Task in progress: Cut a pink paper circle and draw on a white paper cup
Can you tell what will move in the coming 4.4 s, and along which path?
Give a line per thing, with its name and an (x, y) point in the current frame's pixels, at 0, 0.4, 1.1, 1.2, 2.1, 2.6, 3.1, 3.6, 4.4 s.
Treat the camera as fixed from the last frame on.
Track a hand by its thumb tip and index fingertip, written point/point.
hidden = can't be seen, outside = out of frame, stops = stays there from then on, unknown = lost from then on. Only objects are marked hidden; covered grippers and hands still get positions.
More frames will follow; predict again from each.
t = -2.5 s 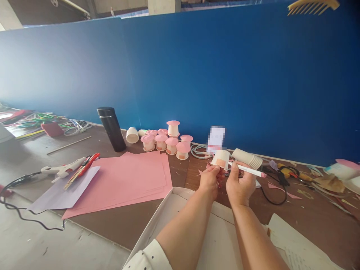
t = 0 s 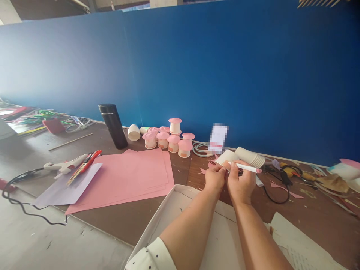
left hand: (228, 166)/(229, 171) (228, 166)/(229, 171) (226, 167)/(228, 170) (226, 166)/(227, 170) (229, 169)/(230, 174) (225, 166)/(225, 170) (224, 163)/(226, 166) stops

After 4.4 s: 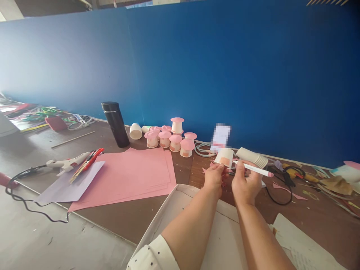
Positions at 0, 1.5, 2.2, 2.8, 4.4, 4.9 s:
white paper cup with orange drawing: (224, 158) (230, 156) (224, 155) (225, 157) (233, 162) (228, 162)
white marker with pink end: (254, 169) (251, 178) (247, 171) (251, 173) hidden (240, 162)
left hand: (224, 163)/(226, 165) (233, 163)/(232, 167) (221, 160)/(222, 162) (229, 162)/(227, 164) (219, 155)/(230, 166) (216, 154)/(226, 165)

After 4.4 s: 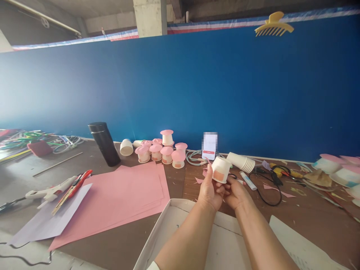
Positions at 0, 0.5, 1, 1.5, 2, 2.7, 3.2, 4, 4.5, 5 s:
white marker with pink end: hidden (228, 168) (252, 181) (244, 179) (244, 176) (240, 174) stops
left hand: (207, 164)/(219, 174) (205, 163)/(215, 172) (203, 164)/(212, 170) (204, 165)/(215, 166) (208, 167)/(214, 166) (209, 167)/(216, 166) stops

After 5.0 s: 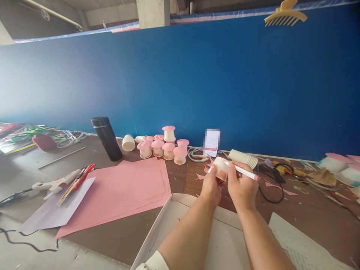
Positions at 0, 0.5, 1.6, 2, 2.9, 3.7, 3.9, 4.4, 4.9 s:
white marker with pink end: (244, 171) (243, 171) (243, 172) (242, 171) (251, 174) (247, 172) (250, 173) (248, 172) (247, 171)

